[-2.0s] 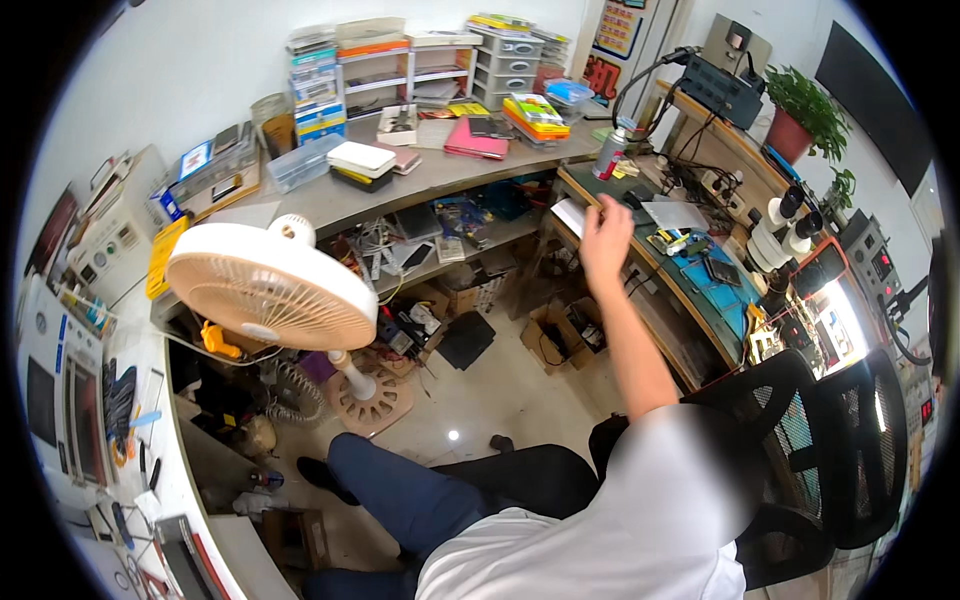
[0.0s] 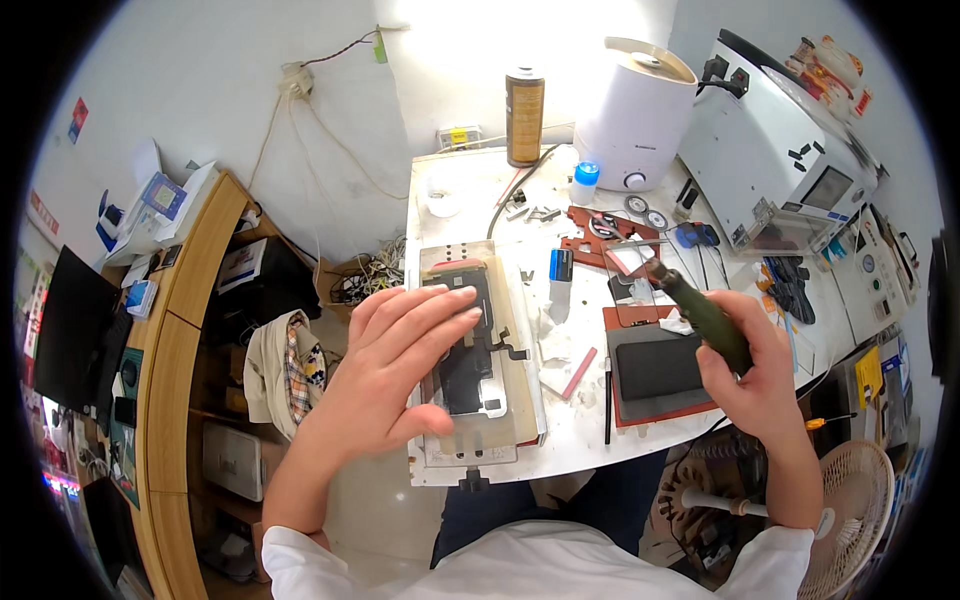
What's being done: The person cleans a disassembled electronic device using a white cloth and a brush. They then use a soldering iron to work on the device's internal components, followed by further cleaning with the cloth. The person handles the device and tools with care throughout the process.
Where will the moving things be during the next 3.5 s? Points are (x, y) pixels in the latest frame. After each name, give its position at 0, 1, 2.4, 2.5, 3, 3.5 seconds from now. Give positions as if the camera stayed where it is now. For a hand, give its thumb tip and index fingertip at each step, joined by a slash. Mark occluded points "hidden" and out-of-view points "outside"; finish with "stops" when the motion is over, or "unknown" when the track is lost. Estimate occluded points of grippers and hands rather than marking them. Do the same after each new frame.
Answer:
green rotary tool with thin metal rod: (702, 315) (624, 331) (634, 325) (629, 328) (673, 311) (707, 334)
left hand: (470, 441)/(463, 313) (470, 452)/(461, 340) (471, 465)/(458, 349) (471, 465)/(456, 349) (466, 447)/(443, 335) (325, 377)/(320, 368)
right hand: (709, 353)/(705, 300) (642, 302)/(609, 263) (637, 282)/(598, 258) (635, 293)/(604, 260) (671, 295)/(649, 245) (726, 341)/(731, 323)

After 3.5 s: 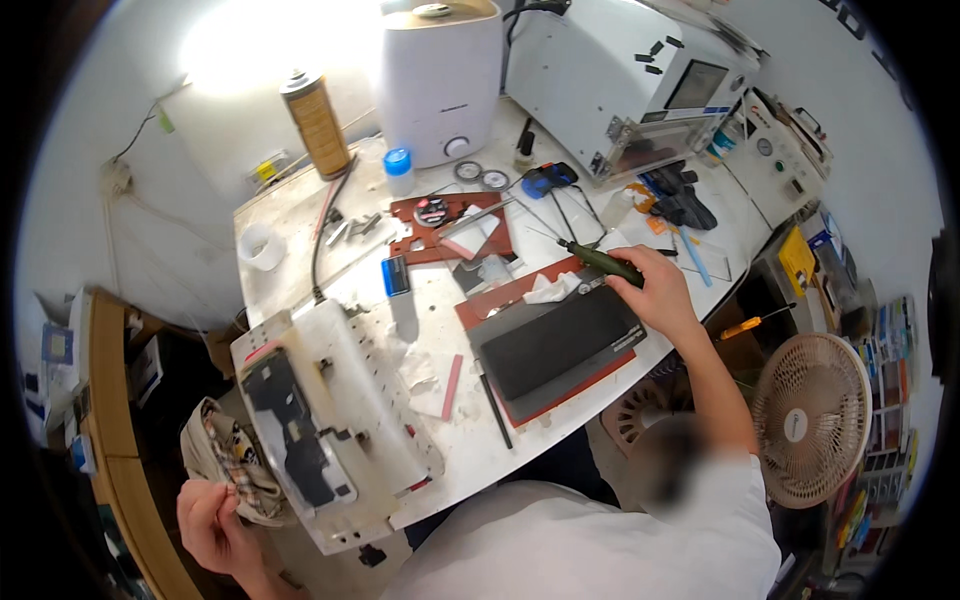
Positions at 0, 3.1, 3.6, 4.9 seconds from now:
green rotary tool with thin metal rod: (605, 262) hidden hidden (655, 278)

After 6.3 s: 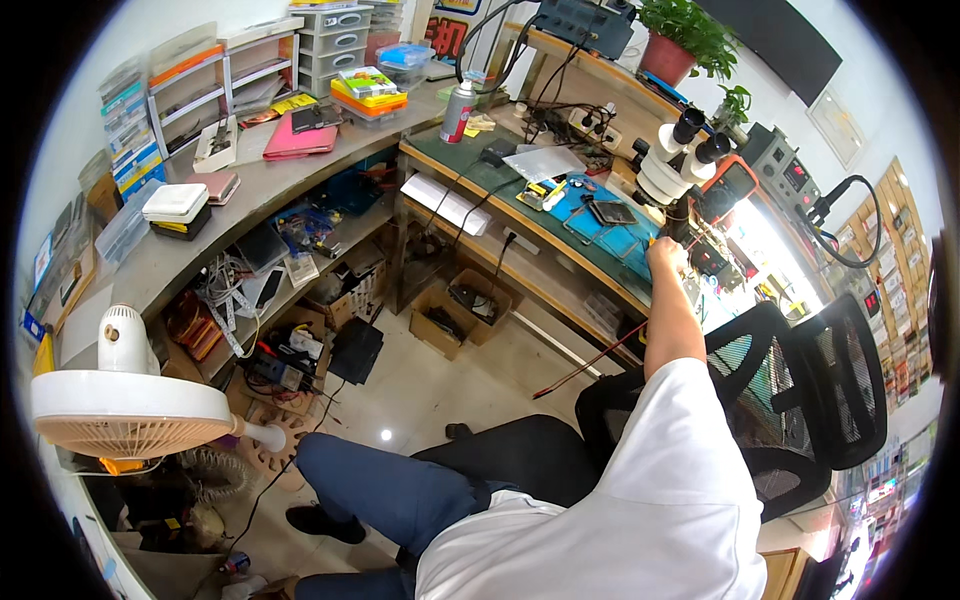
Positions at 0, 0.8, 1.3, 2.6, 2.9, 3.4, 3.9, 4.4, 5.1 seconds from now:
left hand: (323, 555)/(312, 549) (325, 570)/(315, 566) outside outside outside outside outside unknown
right hand: (656, 246)/(660, 249) (664, 226)/(668, 227) (521, 264)/(509, 253) (350, 584)/(350, 594) outside unknown

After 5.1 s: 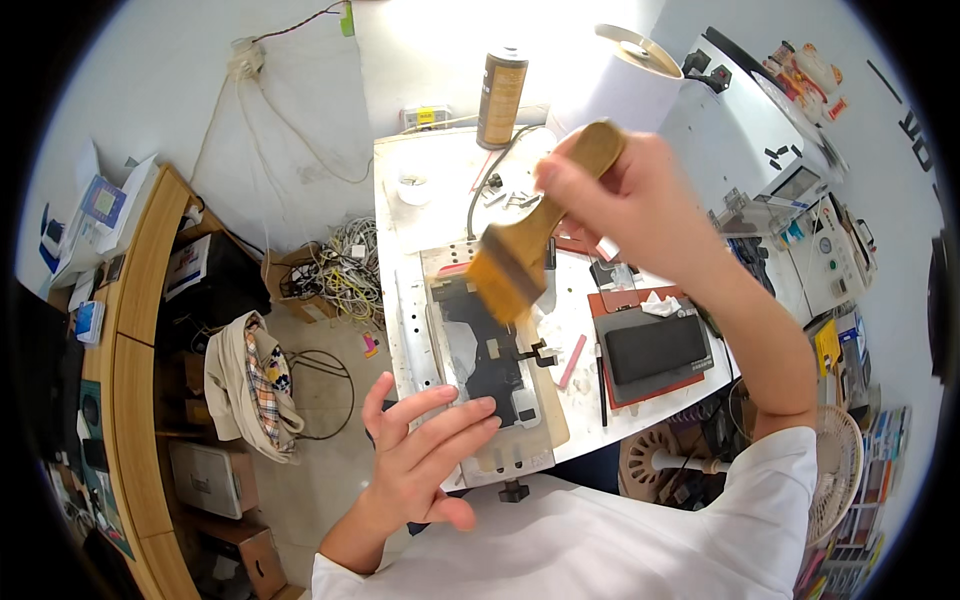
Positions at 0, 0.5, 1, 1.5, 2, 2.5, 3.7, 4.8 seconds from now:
green rotary tool with thin metal rod: (699, 300) (699, 300) (699, 300) (699, 300) (699, 300) (699, 300) (613, 277) (595, 268)
wooden brush with yellow bristles: (537, 228) (585, 182) (531, 314) (634, 489) (614, 320) (753, 299) (745, 265) (745, 265)
left hand: (479, 531)/(488, 424) (469, 534)/(480, 429) (452, 529)/(466, 432) (311, 495)/(358, 448) (286, 489)/(330, 483) (298, 464)/(292, 443) (499, 476)/(464, 342) (495, 485)/(455, 357)
right hand: (550, 160)/(558, 181) (588, 134)/(581, 155) (543, 342)/(534, 312) (695, 488)/(673, 459) (608, 361)/(604, 333) (735, 326)/(751, 304) (643, 293)/(615, 253) (626, 280)/(603, 244)

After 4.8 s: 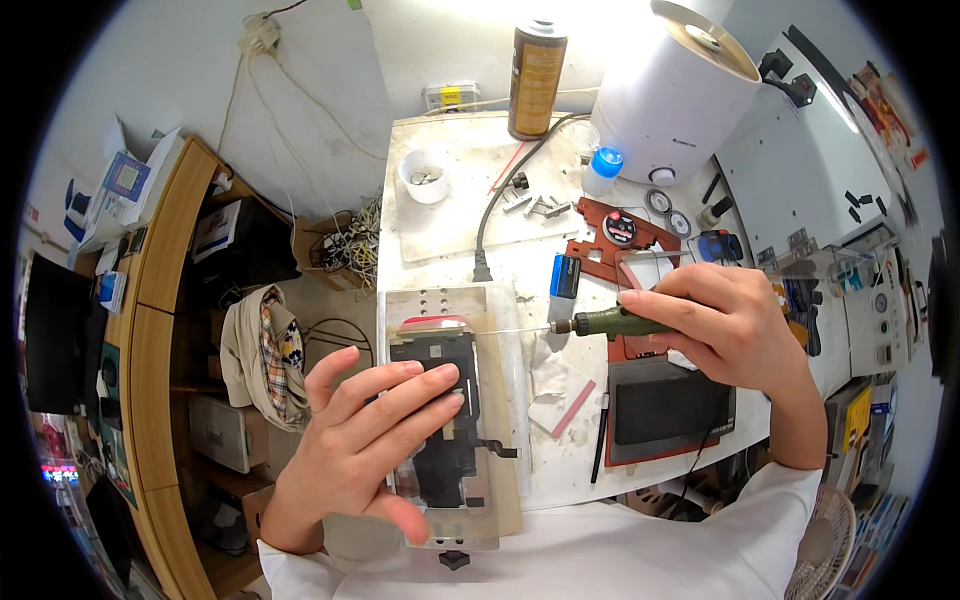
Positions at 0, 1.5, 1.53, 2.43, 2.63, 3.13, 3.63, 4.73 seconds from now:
green rotary tool with thin metal rod: (619, 322) (616, 330) (616, 330) (617, 342) (617, 349) (618, 344) (614, 354) (609, 465)
right hand: (654, 342)/(633, 299) (647, 349)/(624, 307) (646, 350)/(623, 307) (658, 352)/(627, 319) (659, 356)/(628, 326) (659, 355)/(631, 322) (656, 361)/(626, 331) (651, 453)/(625, 436)

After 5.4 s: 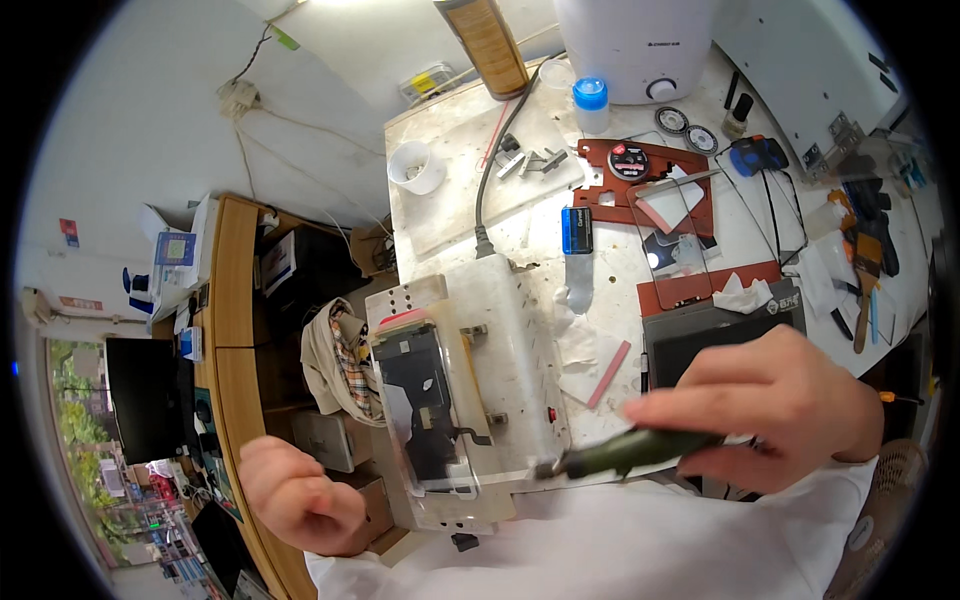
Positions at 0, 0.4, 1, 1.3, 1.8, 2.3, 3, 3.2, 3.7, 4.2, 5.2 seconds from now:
green rotary tool with thin metal rod: (638, 449) (684, 326) (639, 339) (614, 345) (600, 403) (617, 412) (611, 341) (608, 344) (608, 347) (611, 353) (618, 370)
left hand: (330, 489)/(324, 481) (441, 512)/(413, 358) (457, 498)/(424, 364) (452, 511)/(429, 375) (422, 427)/(428, 421) (352, 455)/(342, 448) (451, 518)/(442, 395) stops
right hand: (680, 471)/(631, 413) (710, 382)/(683, 287) (680, 354)/(637, 305) (665, 350)/(613, 317) (663, 406)/(595, 385) (655, 410)/(603, 402) (669, 341)/(608, 315) (670, 345)/(605, 318) (669, 348)/(604, 321) (672, 356)/(605, 330) (681, 362)/(620, 345)

